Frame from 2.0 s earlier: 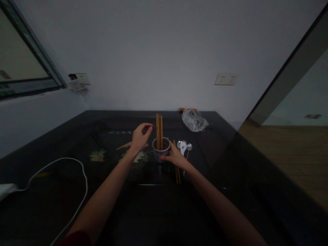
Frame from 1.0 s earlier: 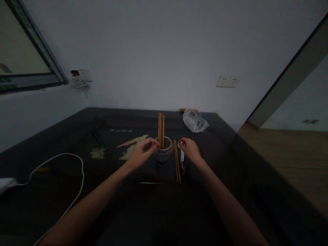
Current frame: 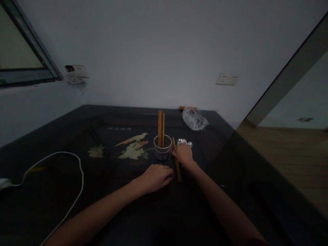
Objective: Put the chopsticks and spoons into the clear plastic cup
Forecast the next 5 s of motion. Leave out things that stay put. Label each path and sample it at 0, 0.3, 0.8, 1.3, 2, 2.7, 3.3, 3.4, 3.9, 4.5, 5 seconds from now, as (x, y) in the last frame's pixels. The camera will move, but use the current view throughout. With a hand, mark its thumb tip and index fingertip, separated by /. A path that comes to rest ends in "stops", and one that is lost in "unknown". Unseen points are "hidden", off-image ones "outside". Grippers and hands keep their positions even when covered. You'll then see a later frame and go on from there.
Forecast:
pair of wooden chopsticks: (177, 161) (178, 155) (177, 151) (178, 150) (180, 146) (174, 148) (177, 148) (179, 145) (196, 128) (170, 127) (167, 130)
left hand: (170, 178)/(171, 179) (175, 171)/(174, 174) (180, 163)/(181, 166) (180, 166)/(180, 167) (174, 167)/(174, 170) (171, 165)/(171, 166) (169, 159)/(170, 160) (165, 153)/(167, 152) (164, 153)/(155, 136) (165, 155)/(160, 143) (165, 156)/(161, 143)
right hand: (173, 150)/(176, 150) (175, 143)/(178, 147) (173, 139)/(176, 144) (175, 137)/(174, 137) (177, 142)/(179, 143) (172, 150)/(173, 150) (174, 145)/(175, 148) (175, 143)/(177, 146) (198, 122)/(197, 122) (169, 124)/(170, 127) (166, 127)/(167, 129)

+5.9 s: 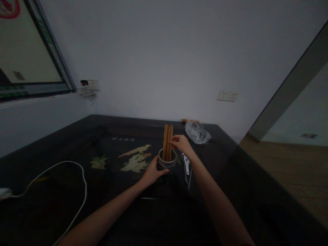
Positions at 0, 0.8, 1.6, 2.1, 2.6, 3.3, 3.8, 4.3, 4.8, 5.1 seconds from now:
white ceramic soup spoon: (187, 162) (187, 162) (187, 162) (187, 162) (188, 159) (190, 156) (182, 151) (162, 140) (165, 140) (166, 142)
left hand: (169, 170)/(165, 156) (168, 170)/(164, 156) (156, 153)/(153, 144) (193, 173)/(197, 174) (192, 160)/(191, 158) (191, 162)/(191, 159) (184, 155)/(179, 153) (164, 140)/(161, 139) (167, 142)/(165, 144) (169, 144)/(165, 144)
right hand: (169, 142)/(170, 143) (191, 152)/(191, 154) (200, 167)/(201, 169) (199, 168)/(201, 169) (200, 167)/(200, 166) (199, 166)/(200, 169) (195, 157)/(197, 162) (179, 160)/(177, 154) (171, 171)/(170, 158) (170, 171)/(168, 157)

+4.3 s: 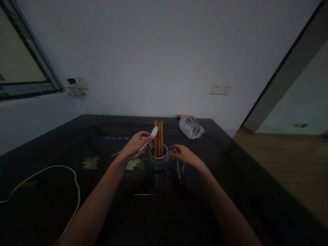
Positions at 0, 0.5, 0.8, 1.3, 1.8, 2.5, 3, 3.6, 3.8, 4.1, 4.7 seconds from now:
white ceramic soup spoon: (152, 136) (155, 136) (156, 138) (161, 142) (164, 149) (162, 153) stops
short metal spoon: (177, 163) (177, 163) (177, 163) (177, 163) (177, 163) (177, 163) (177, 163) (177, 163) (177, 163) (177, 163) (174, 155)
left hand: (153, 137)/(151, 136) (156, 138)/(155, 140) (158, 140)/(155, 140) (160, 143)/(159, 143) (161, 150)/(160, 150) (161, 149)/(157, 152) (156, 143)/(155, 145) (147, 155)/(149, 151) (146, 157)/(149, 152) (149, 165)/(153, 155) (154, 169)/(160, 154)
right hand: (171, 155)/(169, 150) (163, 166)/(162, 154) (161, 166)/(160, 154) (160, 167)/(160, 153) (161, 167)/(161, 155) (161, 167)/(161, 154) (162, 167)/(161, 154) (166, 164)/(165, 152) (174, 156)/(173, 152) (177, 157)/(179, 154) (176, 156)/(177, 157)

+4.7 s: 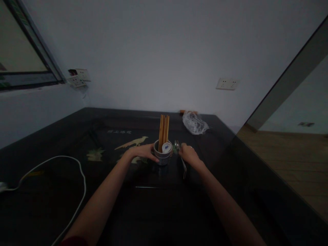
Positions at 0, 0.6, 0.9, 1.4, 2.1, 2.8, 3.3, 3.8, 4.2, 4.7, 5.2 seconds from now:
short metal spoon: (179, 150) (186, 127) (164, 129) (155, 136) (155, 139) stops
long metal spoon: (185, 171) (185, 171) (185, 171) (185, 171) (185, 171) (185, 171) (185, 171) (185, 171) (185, 171) (194, 158) (200, 156)
left hand: (158, 163)/(164, 149) (158, 162)/(165, 147) (158, 162)/(165, 148) (158, 162)/(164, 150) (158, 162)/(164, 150) (158, 162)/(163, 151) (147, 153)/(150, 148) (158, 158)/(159, 158) (194, 166)/(194, 166) (190, 155)/(188, 152) (196, 153)/(194, 154)
right hand: (180, 151)/(181, 152) (179, 133)/(183, 134) (164, 135)/(166, 136) (158, 144)/(159, 145) (159, 145)/(160, 145) (179, 136)/(179, 138) (188, 135)/(188, 137) (198, 145)/(198, 147) (197, 150)/(195, 151) stops

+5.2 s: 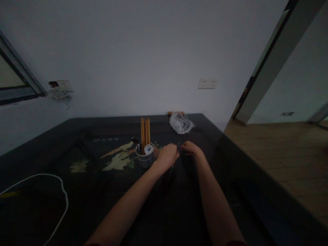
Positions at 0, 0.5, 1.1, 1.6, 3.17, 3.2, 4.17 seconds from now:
long metal spoon: (177, 154) (129, 117) (137, 127) (141, 132) (141, 140) (141, 140) hidden
left hand: (177, 152)/(176, 153) (133, 118)/(135, 119) (138, 127)/(138, 128) (141, 132)/(140, 134) (131, 144)/(134, 145) (131, 146)/(134, 146) (142, 159)/(145, 153)
right hand: (181, 148)/(181, 151) (165, 151)/(164, 149) (148, 167)/(146, 153) (148, 166)/(146, 151) stops

